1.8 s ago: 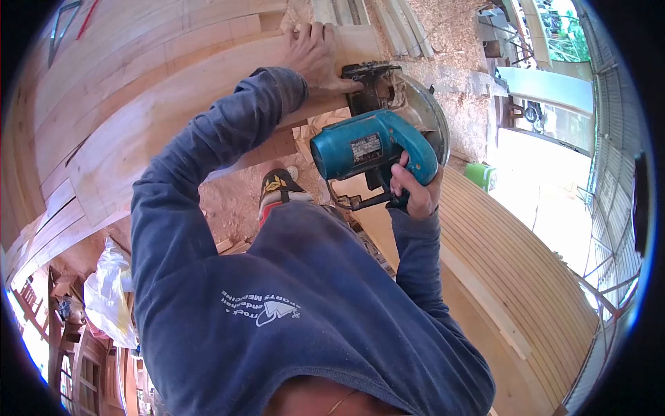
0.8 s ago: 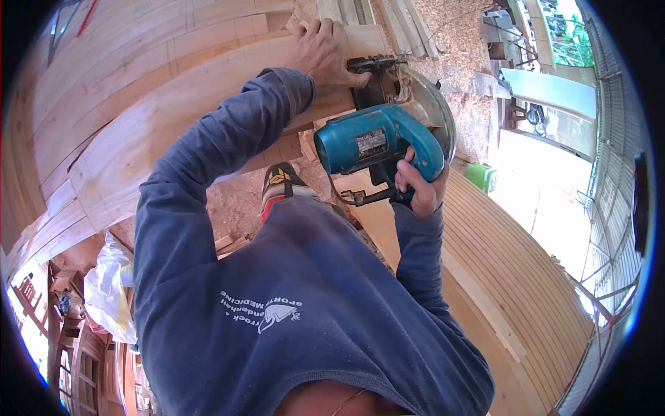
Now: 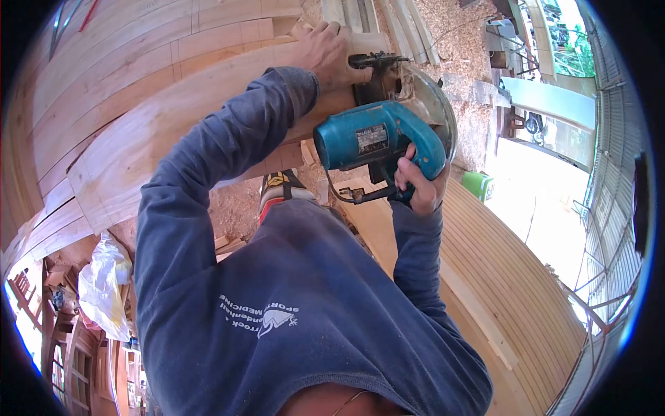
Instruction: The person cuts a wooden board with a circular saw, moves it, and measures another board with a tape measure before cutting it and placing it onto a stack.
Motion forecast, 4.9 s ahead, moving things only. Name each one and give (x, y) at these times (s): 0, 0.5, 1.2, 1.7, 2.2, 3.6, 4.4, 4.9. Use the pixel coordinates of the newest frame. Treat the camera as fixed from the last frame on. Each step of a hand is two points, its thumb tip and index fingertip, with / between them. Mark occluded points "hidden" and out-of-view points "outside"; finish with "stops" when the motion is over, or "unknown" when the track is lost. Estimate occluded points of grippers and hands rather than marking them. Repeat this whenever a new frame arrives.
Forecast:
teal circular saw: (390, 131) (389, 134) (389, 136) (389, 137) (389, 137) (391, 112) outside outside
pale wooden board: (195, 109) (199, 121) (198, 134) (189, 150) (192, 157) (206, 175) (219, 173) (206, 177)
left hand: (368, 72)/(343, 39) (369, 74)/(341, 53) (367, 75)/(343, 59) (337, 79)/(338, 60) (334, 89)/(340, 68) (343, 94)/(345, 86) (338, 101)/(342, 86) (311, 110)/(320, 91)
right hand: (403, 161)/(409, 153) (403, 163)/(409, 152) (405, 161)/(411, 157) (405, 161)/(411, 157) (406, 162)/(411, 157) (409, 128)/(411, 122) outside outside

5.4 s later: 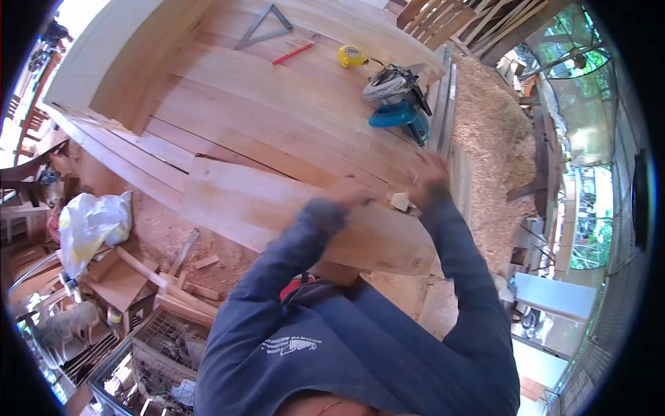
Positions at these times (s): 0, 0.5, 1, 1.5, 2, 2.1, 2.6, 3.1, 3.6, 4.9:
pale wooden board: (296, 213) (313, 213) (275, 277) (87, 190) (40, 138) (42, 126) (80, 61) (92, 39) (88, 41) (96, 65)
left hand: (364, 205)/(368, 203) (188, 189)/(188, 187) (151, 289)/(161, 277) (90, 316)/(89, 296) (26, 256)/(29, 251) (19, 229)/(22, 224) (29, 119)/(35, 114) (40, 92)/(48, 91) (32, 93)/(42, 87) (38, 99)/(38, 98)
right hand: (407, 172)/(409, 157) (436, 229)/(423, 224) (402, 252)/(396, 239) (55, 100)/(47, 76) (52, 53)/(62, 40) (59, 43)/(70, 31) outside outside outside outside

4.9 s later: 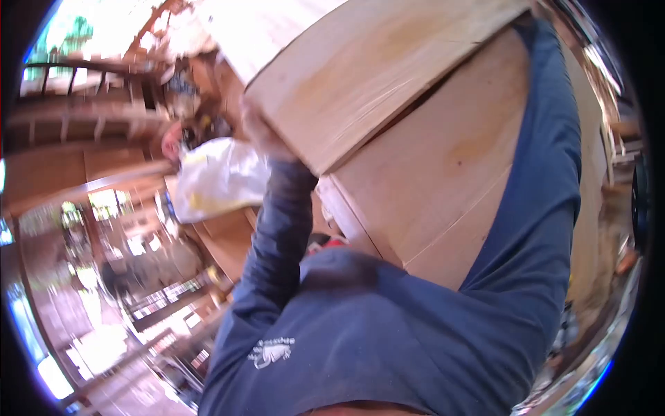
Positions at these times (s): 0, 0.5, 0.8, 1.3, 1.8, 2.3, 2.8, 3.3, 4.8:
pale wooden board: (379, 68) (399, 46) (406, 44) (407, 40) (407, 47) (413, 39) (411, 44) stops
wooden board with dark knots: hidden hidden hidden (314, 166) (314, 166) (314, 166) (314, 166) (314, 166) (361, 150)
left hand: (267, 111)/(257, 90) (231, 95)/(251, 79) (231, 93)/(250, 77) (233, 90)/(253, 76) (232, 90)/(252, 74) (225, 97)/(244, 80) (273, 222)/(271, 220) (272, 238)/(273, 237) (332, 169)/(329, 168)
right hand: outside outside outside outside outside outside (491, 133)/(497, 110) (253, 210)/(252, 205) (350, 164)/(359, 176)

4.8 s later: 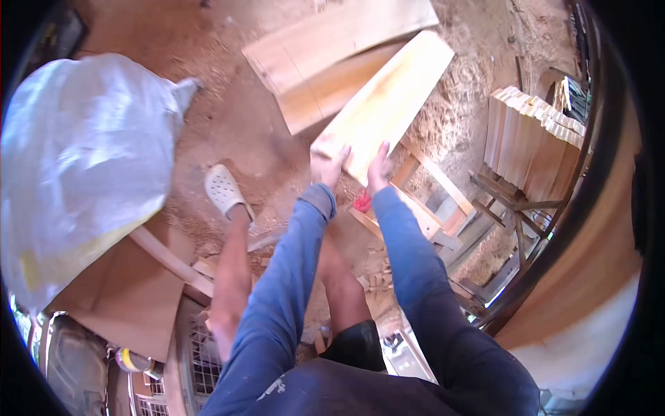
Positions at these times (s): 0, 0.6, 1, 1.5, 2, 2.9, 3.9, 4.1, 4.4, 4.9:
wooden board with dark knots: (384, 102) (301, 407) outside outside outside (492, 382) (498, 380) (497, 380) (495, 382) (495, 386)
yellow tape measure: hidden hidden (538, 295) (538, 295) (538, 295) (538, 295) (540, 293) (541, 304) (536, 290) (520, 349)
left hand: (349, 147)/(328, 135) outside outside outside outside (507, 392)/(507, 394) (500, 365)/(509, 360) (499, 365)/(507, 360) (498, 367)/(505, 361) (516, 360)/(516, 354)
right hand: (384, 140)/(379, 157) (292, 311)/(250, 298) outside (437, 406)/(429, 402) (439, 395)/(441, 388) (466, 402)/(462, 401) (544, 304)/(546, 302) (536, 320)/(542, 314) (536, 304)/(541, 300) (522, 366)/(527, 355)

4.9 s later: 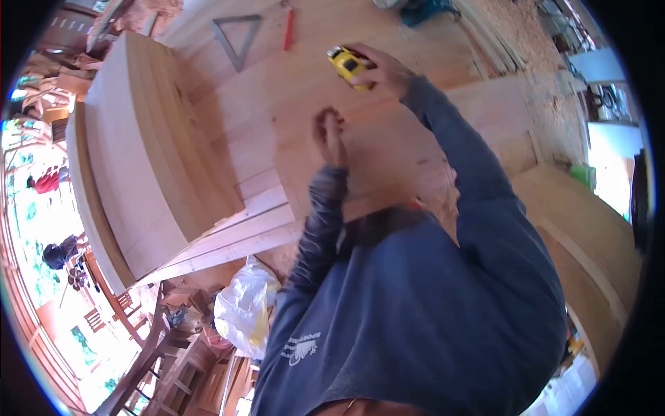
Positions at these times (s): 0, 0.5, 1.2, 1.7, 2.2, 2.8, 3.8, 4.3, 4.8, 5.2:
teal circular saw: (418, 9) (418, 9) (418, 9) (418, 9) (418, 9) (418, 9) (426, 7) (567, 105) (551, 186) (541, 173)
wooden board with dark knots: (390, 151) (390, 151) (390, 151) (390, 151) (390, 151) (390, 151) (418, 145) (408, 144) (395, 131) (383, 128)
yellow tape measure: (350, 67) (419, 208) (422, 232) (426, 228) (428, 229) (372, 144) (289, 82) stops
left hand: (331, 115)/(329, 107) (373, 98)/(371, 98) (389, 107)/(377, 105) (389, 106)/(376, 108) (389, 107)/(378, 106) (340, 117)/(356, 116) (448, 163)/(439, 120) (425, 161)/(426, 130) (512, 108)/(492, 76) (507, 109)/(491, 84)
right hand: (352, 78)/(339, 57) (418, 207)/(427, 198) (437, 218)/(423, 216) (446, 206)/(427, 214) (444, 208)/(430, 212) (358, 148)/(383, 129) (427, 10)/(420, 3) (567, 113)/(569, 101) (555, 199)/(558, 193) (548, 186)/(549, 179)

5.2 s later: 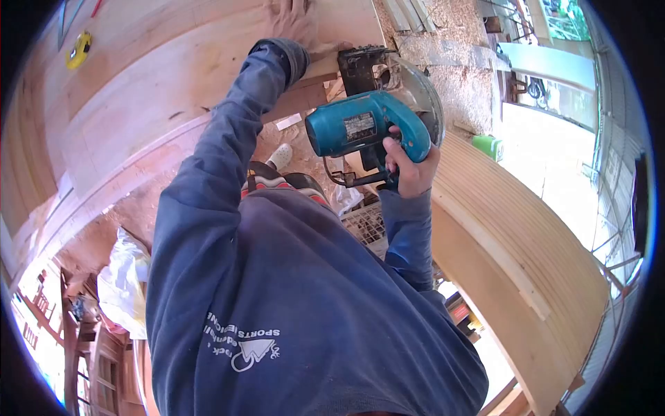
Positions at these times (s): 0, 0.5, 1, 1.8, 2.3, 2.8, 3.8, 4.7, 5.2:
teal circular saw: (376, 120) (371, 130) (376, 131) (372, 132) (365, 109) (365, 101) (361, 103) (360, 100) (361, 97)
wooden board with dark knots: (192, 78) (197, 90) (197, 89) (187, 101) (190, 84) (193, 78) (194, 91) stops
left hand: (333, 33)/outside (338, 46)/outside (342, 46)/(313, 2) (355, 68)/(321, 4) (352, 66)/(321, 9) (353, 63)/(322, 12) (353, 56)/(325, 13) (352, 54)/(326, 18) (351, 53)/(326, 19)

